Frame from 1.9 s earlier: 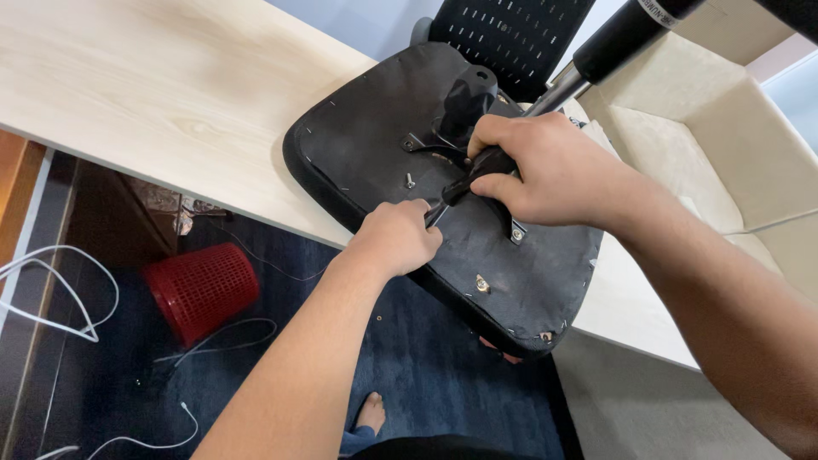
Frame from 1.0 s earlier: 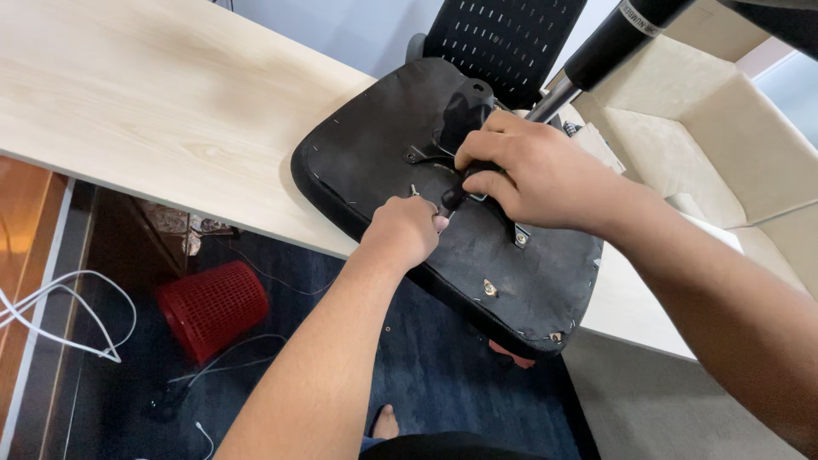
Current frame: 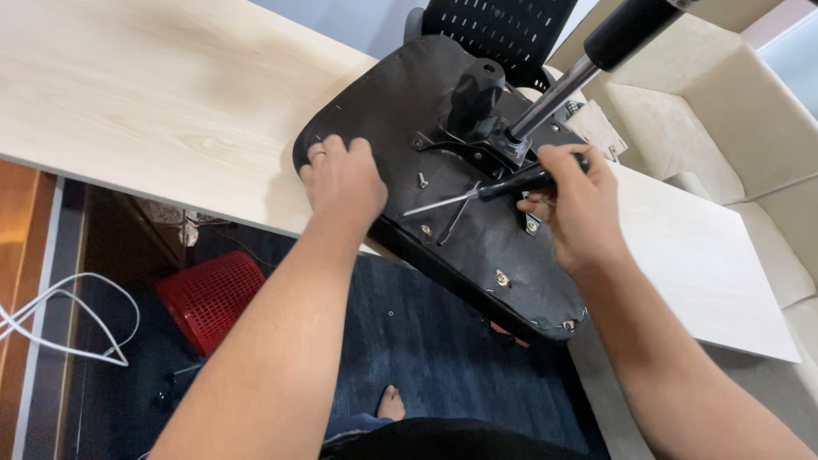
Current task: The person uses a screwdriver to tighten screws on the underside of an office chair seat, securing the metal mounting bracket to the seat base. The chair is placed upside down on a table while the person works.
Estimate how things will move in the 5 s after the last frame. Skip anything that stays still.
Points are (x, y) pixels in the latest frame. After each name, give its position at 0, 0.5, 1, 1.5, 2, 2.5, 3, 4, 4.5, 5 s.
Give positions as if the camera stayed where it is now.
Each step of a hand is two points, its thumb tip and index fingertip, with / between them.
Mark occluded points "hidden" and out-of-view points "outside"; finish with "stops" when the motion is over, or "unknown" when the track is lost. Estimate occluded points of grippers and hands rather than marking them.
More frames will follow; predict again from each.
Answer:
black office chair seat with bracket and gas lift: (454, 185) (449, 166) (459, 173) (464, 181) (457, 193) (461, 201) stops
black-handled screwdriver: (498, 190) (398, 238) (420, 303) (463, 327) (475, 331) (482, 309) (500, 205) (485, 204) (498, 201) (505, 186)
small silver screw: (422, 180) (422, 180) (422, 180) (422, 180) (422, 180) (412, 173) (403, 168) hidden hidden (415, 189)
left hand: (365, 179)/(361, 156) (344, 171)/(305, 114) (358, 201)/(297, 151) (378, 255)/(303, 208) (394, 249)/(405, 213) (443, 247)/(449, 244) (424, 203)/(429, 198) (424, 212)/(427, 203) (427, 214)/(433, 207) (426, 208)/(426, 205)
right hand: (544, 149)/(547, 152) (425, 237)/(434, 218) (423, 282)/(441, 268) (468, 318)/(484, 304) (478, 320)/(496, 309) (519, 282)/(526, 283) (561, 192)/(547, 203) (533, 202)/(531, 209) (545, 188)/(556, 189) (545, 164)/(559, 150)

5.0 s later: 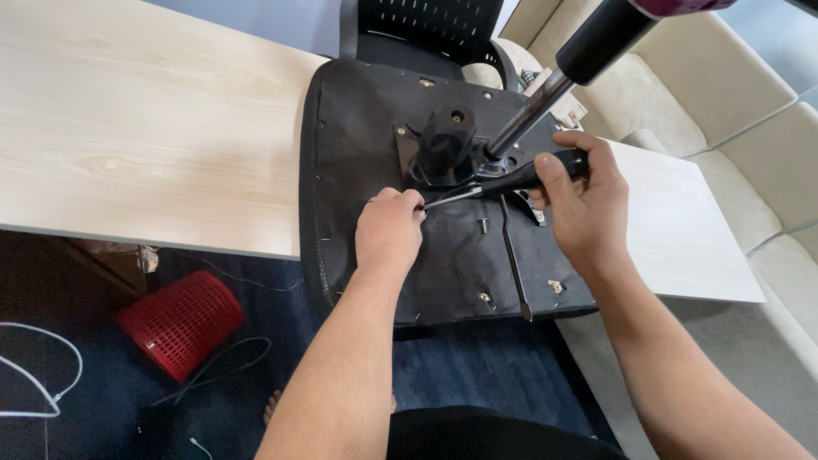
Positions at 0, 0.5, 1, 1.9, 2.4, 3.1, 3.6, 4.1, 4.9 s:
black-handled screwdriver: (504, 184) (497, 172) (490, 172) (457, 168) (454, 167) (472, 169) (484, 181) (482, 192) (449, 173)
right hand: (543, 158)/(554, 140) (531, 149)/(541, 114) (521, 158)/(516, 118) (458, 170)/(460, 137) (463, 157)/(465, 124) (495, 169)/(494, 135) (507, 202)/(503, 163) (544, 215)/(522, 182) (480, 173)/(468, 144)

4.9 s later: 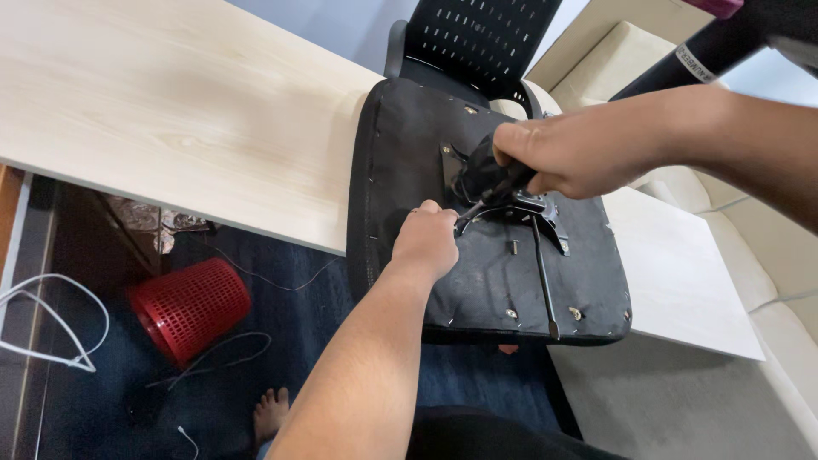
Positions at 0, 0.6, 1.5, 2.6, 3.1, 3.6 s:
black-handled screwdriver: (498, 190) (506, 174) (515, 174) (505, 159) (503, 155) (508, 165)
left hand: (443, 234)/(456, 218) (466, 226)/(458, 216) (461, 223)/(460, 215) (466, 221)/(466, 215) (463, 225)/(462, 215) (460, 223)/(460, 211)
right hand: (529, 194)/(519, 167) (510, 166)/(508, 141) (546, 191)/(511, 160) (549, 140)/(523, 135) (515, 126)/(521, 125) (521, 150)/(521, 136)

